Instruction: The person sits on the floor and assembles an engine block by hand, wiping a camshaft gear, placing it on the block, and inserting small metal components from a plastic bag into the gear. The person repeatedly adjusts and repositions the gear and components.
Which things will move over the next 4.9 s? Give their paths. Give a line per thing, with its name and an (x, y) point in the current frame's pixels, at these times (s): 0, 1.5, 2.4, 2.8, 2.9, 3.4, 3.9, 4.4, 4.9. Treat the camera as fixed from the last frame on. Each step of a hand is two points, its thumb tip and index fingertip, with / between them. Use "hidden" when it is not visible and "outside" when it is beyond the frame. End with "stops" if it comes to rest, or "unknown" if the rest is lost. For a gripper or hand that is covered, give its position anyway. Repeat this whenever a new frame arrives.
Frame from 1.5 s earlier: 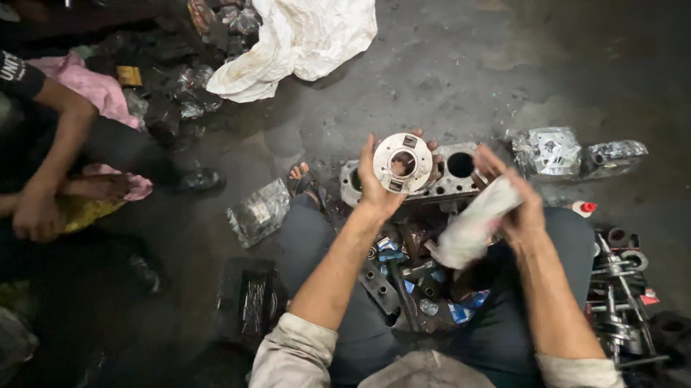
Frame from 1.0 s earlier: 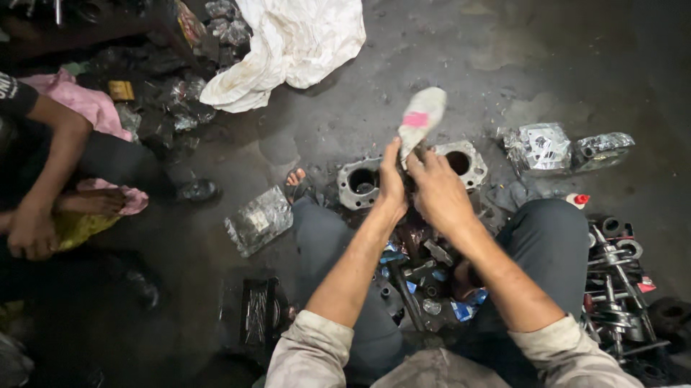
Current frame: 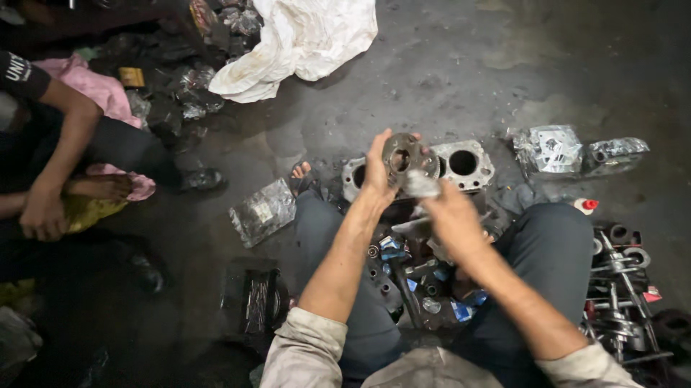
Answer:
round metal cover plate: (405, 160) (455, 138) (494, 126) (632, 218) (635, 250) (575, 312) (554, 316) (624, 329) (624, 329)
grey rag with pink patch: (421, 199) (403, 270) stops
toothed camshaft gear: (430, 166) (405, 167) (408, 165) (409, 167) (411, 169) (395, 167) stops
left hand: (386, 131)/(419, 137) (397, 141)/(403, 139) (406, 172)/(399, 148) (410, 173)/(405, 150) (411, 176)/(405, 152) (409, 162)/(400, 141) (398, 182)/(395, 154) (408, 186)/(406, 142) (427, 175)/(416, 130)
right hand: (434, 200)/(436, 182) (435, 165)/(474, 107) (469, 155)/(516, 102) (595, 230)/(659, 204) (588, 257)/(629, 235) (529, 307)/(590, 313) (523, 331)/(558, 304) outside outside

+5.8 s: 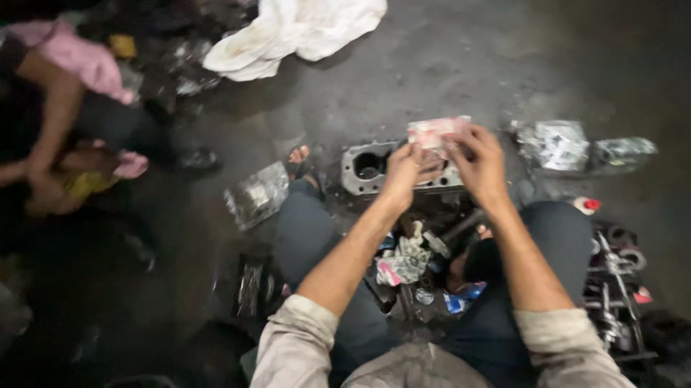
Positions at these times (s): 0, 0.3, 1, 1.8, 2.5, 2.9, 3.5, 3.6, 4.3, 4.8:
toothed camshaft gear: (405, 155) (405, 155) (405, 155) (405, 155) hidden hidden (417, 156) (415, 154) (412, 157) (419, 156)
small pink plastic parts bag: (437, 135) (441, 141) (434, 131) outside hidden hidden hidden hidden hidden hidden
small metal coil spring: hidden hidden (482, 136) hidden hidden (453, 159) hidden hidden hidden (455, 142)
left hand: (419, 139)/(433, 141) (421, 142)/(435, 145) (418, 142)/(432, 141) (450, 159)/(450, 143) (468, 182)/(476, 145) (446, 173)/(447, 148) (403, 148)/(390, 153) (404, 159)/(387, 166) (393, 149)/(383, 146) (408, 155)/(397, 144)
right hand: (450, 146)/(451, 135) (448, 169)/(448, 153) (505, 133)/(490, 125) outside (501, 159)/(494, 132) (452, 168)/(435, 132) (449, 142)/(458, 146) (444, 142)/(450, 143) (429, 167)/(441, 168) (454, 142)/(458, 133)

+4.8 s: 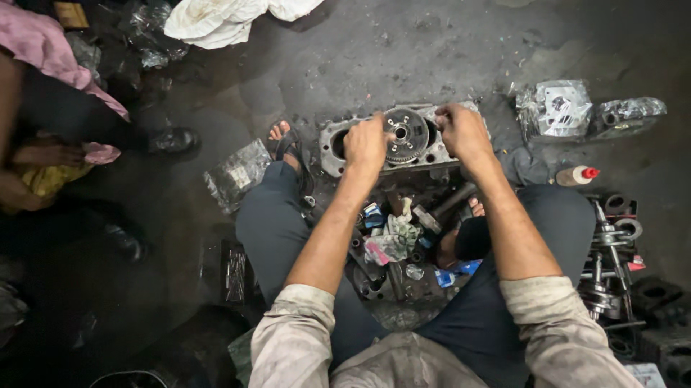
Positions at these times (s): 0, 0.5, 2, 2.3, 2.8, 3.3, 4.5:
small metal coil spring: (441, 120) (431, 115) (432, 119) (425, 120) (416, 121) (416, 126) hidden
left hand: (390, 134)/(379, 123) (388, 143)/(379, 117) (429, 132)/(428, 112) (425, 139)/(421, 121) (416, 131)/(413, 116) (417, 140)/(411, 123) (409, 141)/(404, 113)
right hand: (440, 121)/(444, 110) (436, 129)/(433, 110) (439, 130)/(436, 112) (432, 138)/(428, 123) (418, 130)/(419, 118) (419, 138)/(418, 123) (415, 138)/(415, 121)

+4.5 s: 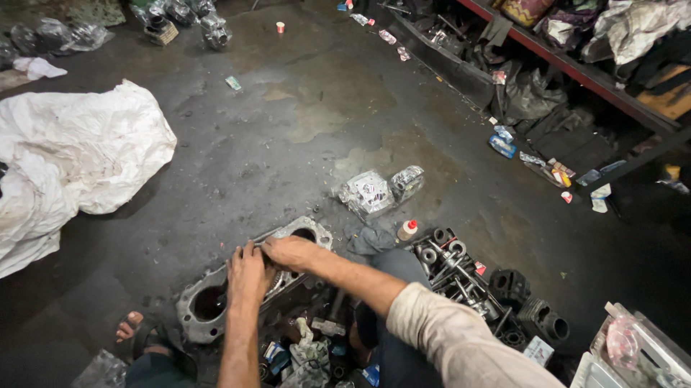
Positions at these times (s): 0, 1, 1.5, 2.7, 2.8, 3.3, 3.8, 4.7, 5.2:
toothed camshaft gear: (268, 272) (266, 265) (258, 264) (260, 276) (260, 276) (260, 276) (260, 276) (259, 282) (267, 284)
small metal coil spring: hidden hidden hidden (242, 258) (243, 260) (237, 264) (244, 274) (241, 277) (250, 281)
left hand: (273, 268)/(258, 248) (263, 276)/(249, 255) (258, 274)/(250, 264) (250, 270)/(241, 254) (251, 270)/(241, 255) (249, 270)/(239, 259) (250, 281)/(242, 267) (249, 284)/(239, 273) (255, 289)/(248, 272)
right hand: (277, 262)/(271, 250) (274, 253)/(282, 231) (270, 260)/(271, 233) (254, 262)/(249, 251) (257, 262)/(253, 253) (252, 268)/(243, 254) (261, 275)/(252, 263) (255, 281)/(246, 267) (265, 281)/(251, 272)

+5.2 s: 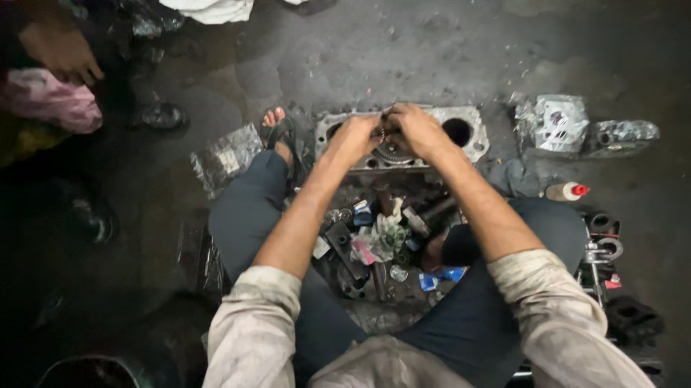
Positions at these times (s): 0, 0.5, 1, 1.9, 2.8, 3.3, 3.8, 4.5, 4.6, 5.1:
round metal cover plate: hidden hidden hidden (551, 304) (537, 286) (603, 87) (398, 111) (403, 118) stops
toothed camshaft gear: (393, 142) (400, 131) stops
small metal coil spring: (383, 129) (418, 121) stops
left hand: (379, 140)/(380, 120) (381, 126)/(377, 104) (386, 126)/(380, 111) (416, 87)/(416, 71) (436, 115)/(437, 101) (422, 87)/(427, 91) (381, 107)/(379, 109) (384, 125)/(377, 104) (394, 133)/(391, 96) (400, 147)/(401, 98)
right hand: (394, 137)/(386, 122) (429, 111)/(437, 99) (459, 116)/(469, 103) outside (525, 300)/(536, 296) (565, 122)/(575, 106) (406, 125)/(418, 96) (433, 105)/(441, 86) (437, 106)/(445, 87) (433, 119)/(446, 112)

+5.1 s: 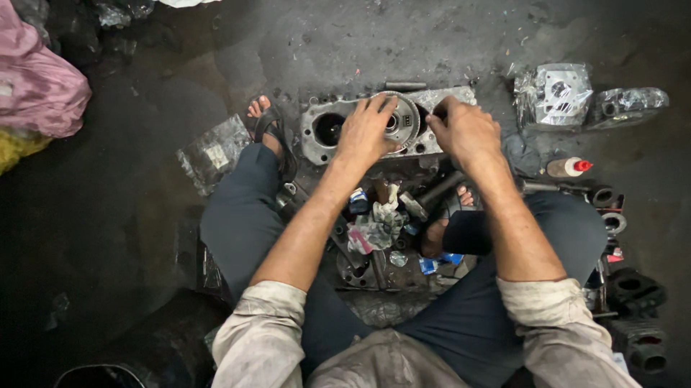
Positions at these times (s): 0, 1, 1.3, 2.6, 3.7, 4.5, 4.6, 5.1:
small pink plastic parts bag: hidden hidden hidden hidden outside (663, 164) (545, 108) (413, 95)
left hand: (395, 149)/(392, 97) (404, 152)/(391, 96) (391, 125)/(378, 92) (372, 124)/(361, 106) (411, 101)/(409, 75) (464, 132)/(472, 118) (444, 107)/(457, 97) (391, 86)/(404, 86)
right hand: (427, 119)/(441, 111) (415, 119)/(419, 111) (415, 113)/(419, 110) (415, 113)/(421, 105) outside outside (581, 119)/(599, 90) (420, 107)/(431, 88)

